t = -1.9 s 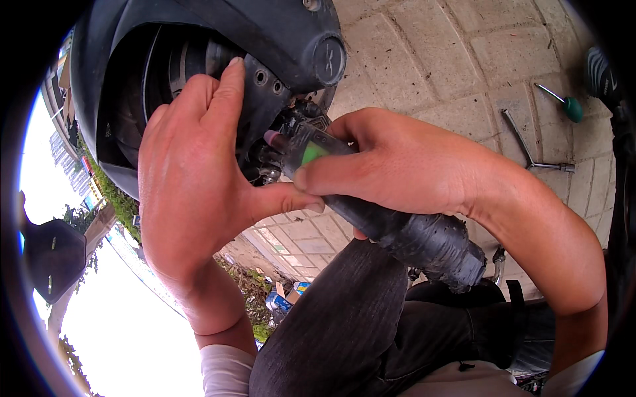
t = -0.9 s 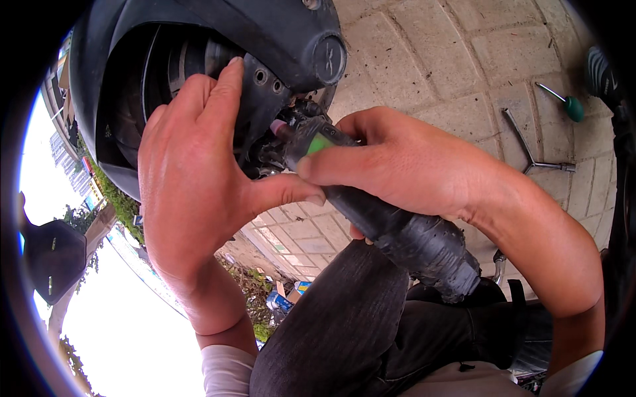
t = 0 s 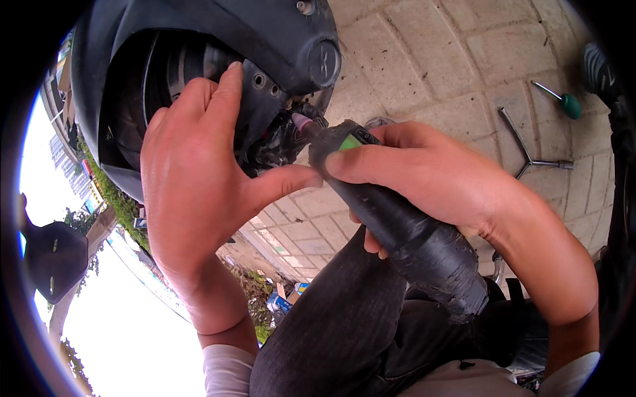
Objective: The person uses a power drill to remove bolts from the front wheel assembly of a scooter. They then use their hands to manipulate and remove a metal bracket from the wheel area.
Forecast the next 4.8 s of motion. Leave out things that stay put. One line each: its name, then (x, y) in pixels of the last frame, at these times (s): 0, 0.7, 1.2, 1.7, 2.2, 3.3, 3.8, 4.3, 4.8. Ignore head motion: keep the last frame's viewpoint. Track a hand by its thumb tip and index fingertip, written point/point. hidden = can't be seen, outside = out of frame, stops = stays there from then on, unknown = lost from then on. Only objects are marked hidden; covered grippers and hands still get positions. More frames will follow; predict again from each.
black tape-wrapped rotary grinder drill with pink tip: (397, 216) (446, 210) (437, 206) (437, 204) (442, 205) (441, 209) (451, 201) (447, 200) (444, 192)
left hand: (296, 172)/(238, 72) (241, 120)/(253, 74) (248, 117)/(251, 72) (233, 126)/(256, 71) (242, 125)/(254, 77) (252, 108)/(229, 77) (257, 112)/(225, 99) (258, 113)/(236, 71) (231, 125)/(238, 73)
right hand: (333, 155)/(354, 189) (427, 184)/(413, 171) (413, 188)/(406, 174) (411, 189)/(403, 170) (420, 187)/(410, 173) (411, 180)/(392, 169) (426, 155)/(400, 147) (422, 151)/(387, 140) (415, 145)/(382, 128)

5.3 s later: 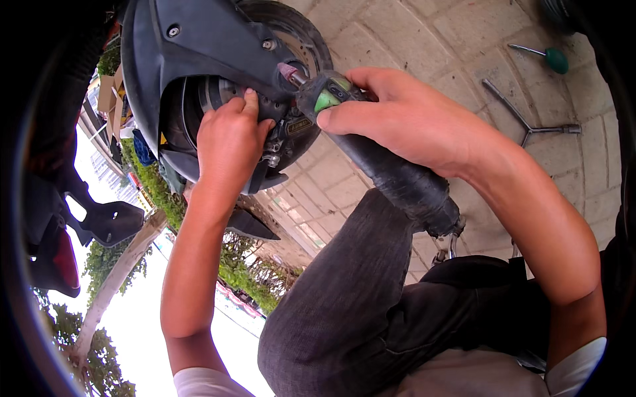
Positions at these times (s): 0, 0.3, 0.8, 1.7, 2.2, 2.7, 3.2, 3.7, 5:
black tape-wrapped rotary grinder drill with pink tip: (382, 156) (381, 153) (384, 153) (384, 147) (379, 153) (375, 158) (393, 175) (384, 147) (382, 144)
right hand: (328, 120)/(332, 114) (324, 114)/(328, 118) (330, 118)/(333, 114) (327, 107)/(329, 105) (328, 125)/(337, 116) (327, 135)/(335, 128) (311, 134)/(339, 117) (338, 114)/(355, 104) (349, 133)/(359, 126)

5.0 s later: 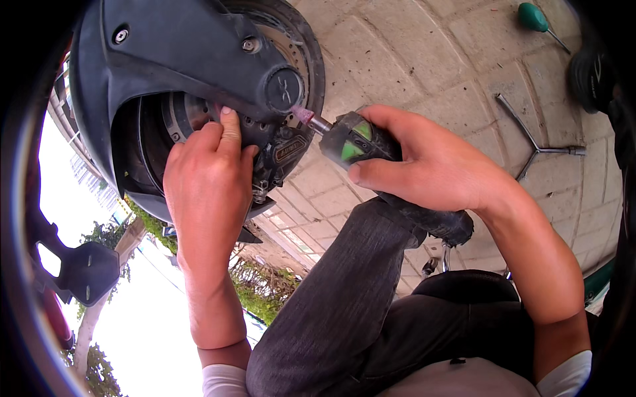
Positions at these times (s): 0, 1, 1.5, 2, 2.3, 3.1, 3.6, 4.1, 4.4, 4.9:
black tape-wrapped rotary grinder drill with pink tip: (396, 179) (393, 181) (386, 179) (385, 185) (387, 192) (397, 202) (393, 248) (362, 254) (346, 243) (333, 242)
left hand: (243, 151)/(229, 113) (225, 151)/(232, 115) (222, 149)/(233, 114) (223, 149)/(237, 115) (222, 137)/(234, 101) (216, 149)/(223, 114) (261, 218)/(287, 208) (251, 207)/(270, 185) (245, 212)/(268, 185) (246, 211)/(269, 178)
right hand: (358, 168)/(366, 151) (360, 171)/(361, 153) (354, 171)/(359, 157) (354, 180)/(352, 153) (360, 189)/(355, 153) (363, 193)/(363, 155) (349, 227)/(363, 199) (309, 218)/(332, 204) (281, 184)/(319, 206) (270, 187)/(309, 208)

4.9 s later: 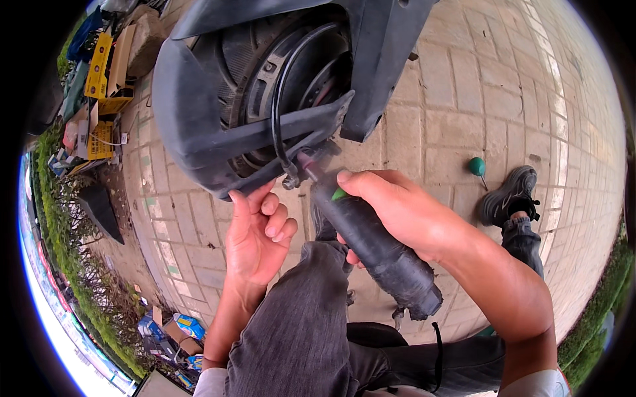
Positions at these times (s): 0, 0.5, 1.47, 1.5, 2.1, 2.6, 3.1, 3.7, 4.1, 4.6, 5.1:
right hand: (343, 180)/(342, 215) (320, 180)/(329, 209) (322, 181)/(333, 212) (321, 182)/(333, 211) (323, 178)/(333, 206) (326, 174)/(333, 207) (332, 171)/(340, 210) (336, 169)/(344, 210) (330, 172)/(339, 213) (324, 181)/(334, 213) (323, 180)/(336, 213)

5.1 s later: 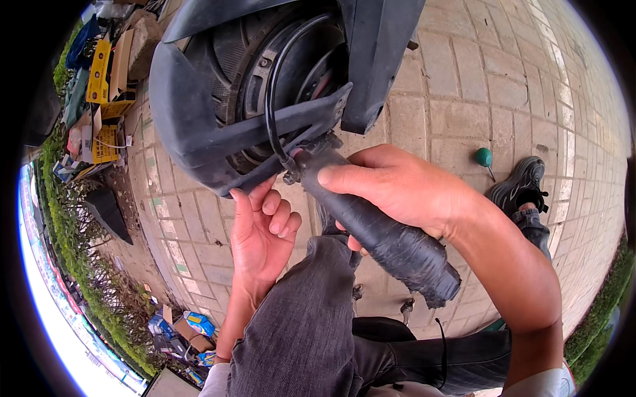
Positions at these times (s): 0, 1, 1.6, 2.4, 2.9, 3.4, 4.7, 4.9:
right hand: (322, 173)/(338, 207) (325, 167)/(333, 199) (327, 162)/(335, 194) (330, 163)/(337, 199) (337, 160)/(345, 202) (348, 158)/(351, 197) (347, 159)/(354, 199) (342, 160)/(350, 200)

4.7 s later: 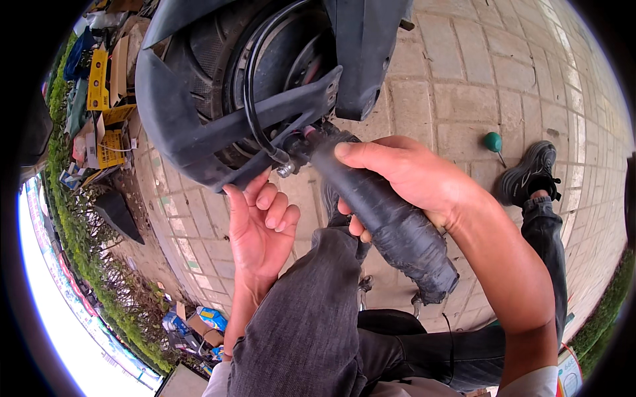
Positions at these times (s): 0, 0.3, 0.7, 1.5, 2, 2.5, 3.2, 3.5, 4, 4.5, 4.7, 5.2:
left hand: (220, 186)/(266, 165) (222, 185)/(265, 169) (222, 184)/(265, 168) (207, 216)/(277, 158) (198, 217)/(275, 160) stops
right hand: (341, 149)/(352, 190) (335, 150)/(348, 191) (339, 147)/(349, 188) (343, 146)/(340, 189) (338, 148)/(337, 188) (334, 147)/(338, 193) (334, 148)/(336, 195) (334, 147)/(336, 194) (335, 147)/(336, 191) (341, 145)/(339, 186) stops

